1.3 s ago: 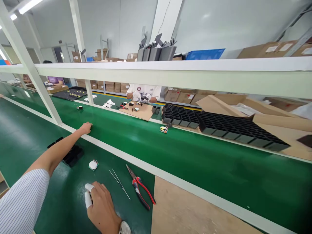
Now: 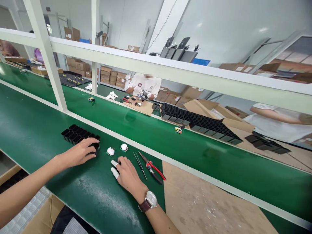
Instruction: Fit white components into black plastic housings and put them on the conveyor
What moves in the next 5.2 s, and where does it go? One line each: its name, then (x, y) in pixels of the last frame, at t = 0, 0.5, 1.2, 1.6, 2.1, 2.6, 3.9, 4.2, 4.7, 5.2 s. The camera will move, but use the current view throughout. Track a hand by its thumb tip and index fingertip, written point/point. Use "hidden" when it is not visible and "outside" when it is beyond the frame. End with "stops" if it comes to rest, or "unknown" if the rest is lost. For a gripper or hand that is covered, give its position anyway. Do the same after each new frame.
white round component on circuit board: (111, 151) (118, 162) (126, 162) (125, 163) (121, 165) (122, 165) (118, 168) (122, 167) (123, 167) (120, 168)
black plastic housing: (95, 145) (104, 158) (115, 159) (114, 160) (115, 162) (116, 163) (124, 169) (128, 169) (126, 168) (115, 167)
metal tweezers: (140, 166) (140, 166) (140, 166) (140, 166) (140, 166) (140, 166) (140, 166) (140, 166) (140, 166) (134, 162)
left hand: (94, 154)/(93, 155) (106, 163)/(114, 152) (116, 169)/(121, 150) (114, 165)/(120, 150) (114, 167)/(121, 153) (115, 168)/(123, 154) (124, 152)/(132, 143) (125, 154)/(131, 147) (120, 171)/(121, 170) (117, 171)/(118, 165)
right hand: (115, 168)/(114, 165) (124, 164)/(117, 159) (130, 167)/(129, 156) (130, 170)/(131, 157) (126, 172)/(126, 160) (126, 171)/(125, 159) (124, 174)/(119, 167) (128, 175)/(124, 168) (127, 173)/(122, 169) (142, 168)/(136, 159)

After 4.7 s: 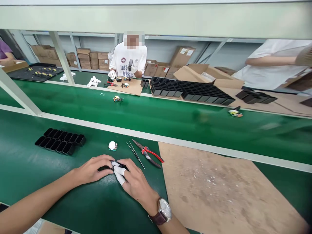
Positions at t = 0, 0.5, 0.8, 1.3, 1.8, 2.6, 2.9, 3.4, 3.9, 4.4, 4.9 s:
white round component on circuit board: (115, 164) (104, 162) (101, 158) (105, 160) (106, 160) (110, 154) (108, 157) (112, 148) (115, 140) (118, 134) (102, 117)
black plastic housing: (117, 166) (95, 162) (95, 156) (100, 158) (100, 158) (109, 151) (105, 155) (113, 164) (122, 168) (127, 140) (104, 118)
metal tweezers: (136, 155) (127, 153) (120, 163) (120, 164) (121, 165) (135, 160) (135, 160) (135, 160) (127, 159) (133, 149) (133, 151)
left hand: (111, 170)/(112, 169) (108, 170)/(108, 164) (108, 168)/(109, 156) (108, 170)/(110, 157) (108, 170)/(111, 159) (108, 168)/(114, 167) (108, 169)/(112, 169) (110, 158)/(111, 165) (106, 156)/(103, 160) (111, 137)/(110, 135) (91, 116)/(89, 119)
right hand: (119, 171)/(112, 168) (135, 159)/(128, 151) (128, 168)/(124, 171) (127, 168)/(120, 168) (131, 169)/(124, 169) (119, 171)/(115, 164) (118, 171)/(113, 164) (113, 174)/(114, 156) (130, 163)/(128, 154) (138, 156)/(134, 156) (137, 158)/(131, 153)

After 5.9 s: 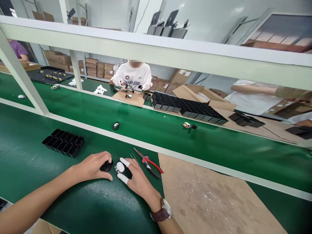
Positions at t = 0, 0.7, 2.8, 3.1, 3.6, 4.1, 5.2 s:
white round component on circuit board: (119, 167) (122, 165) (113, 167) (114, 167) (116, 166) stops
black plastic housing: (106, 166) (110, 163) (112, 169) (113, 168) (115, 167) stops
metal tweezers: (134, 158) (134, 158) (134, 158) (134, 158) (133, 156) (123, 167) (123, 168)
left hand: (112, 179)/(110, 164) (110, 171)/(115, 153) (114, 177)/(114, 178) (111, 175)/(113, 176) (111, 174)/(113, 175) (111, 173)/(114, 168) (112, 176)/(116, 166)
right hand: (122, 173)/(119, 157) (127, 171)/(123, 161) (127, 172)/(122, 163) (128, 174)/(120, 165) (136, 167)/(132, 157) (131, 174)/(124, 171) (131, 176)/(125, 178)

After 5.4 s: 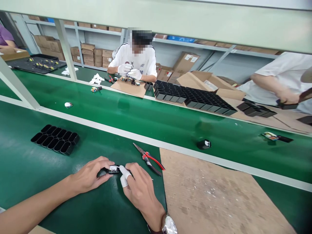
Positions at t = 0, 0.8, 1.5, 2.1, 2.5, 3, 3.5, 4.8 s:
white round component on circuit board: (113, 168) (124, 170) (125, 139) (125, 116) (133, 122) stops
white round component on circuit board: (68, 105) (68, 105) (68, 105) (92, 110) (101, 112) (121, 170) (120, 170) (117, 167)
black plastic housing: (111, 170) (121, 170) (129, 178) (124, 118) (132, 124) stops
black plastic housing: (75, 138) (75, 138) (75, 138) (75, 138) (75, 138) (75, 138) (76, 135) (108, 164)
metal tweezers: (120, 168) (126, 159) (138, 159) stops
left hand: (109, 175)/(112, 165) (108, 173)/(113, 174) (112, 160)/(110, 165) (109, 117)/(109, 116) (101, 116)/(103, 111) (111, 163)/(117, 153) (80, 138)/(77, 141) (108, 169)/(115, 151)
right hand: (129, 175)/(122, 177) (131, 168)/(126, 163) (115, 173)/(120, 157) (139, 163)/(133, 159) (139, 161)/(133, 156) (128, 165)/(124, 159) (121, 168)/(117, 164) (122, 173)/(119, 162)

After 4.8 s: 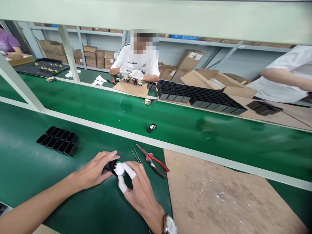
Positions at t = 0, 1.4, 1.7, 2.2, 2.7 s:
black plastic housing: (111, 166) (109, 172) (114, 169) (120, 170) (122, 172)
left hand: (111, 170)/(118, 152) (111, 176)/(118, 167) (111, 173)/(117, 176) (117, 162)/(116, 168) (119, 165)/(116, 169)
right hand: (125, 174)/(122, 164) (123, 175)/(119, 165) (131, 171)/(123, 160) (117, 176)/(123, 159) (117, 177)/(122, 159)

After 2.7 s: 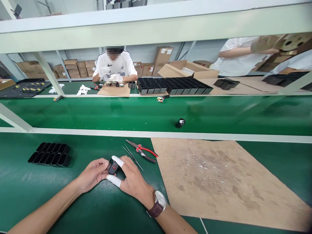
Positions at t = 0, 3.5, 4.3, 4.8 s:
black plastic housing: (113, 167) (97, 123) stops
white round component on circuit board: hidden (89, 207) (85, 191) (83, 199)
left hand: (110, 162)/(109, 167) (112, 161)/(105, 141) (105, 161)/(107, 146) (105, 158)/(106, 143)
right hand: (111, 173)/(112, 156) (84, 202)/(86, 208) (81, 190)/(81, 191) (74, 200)/(80, 201)

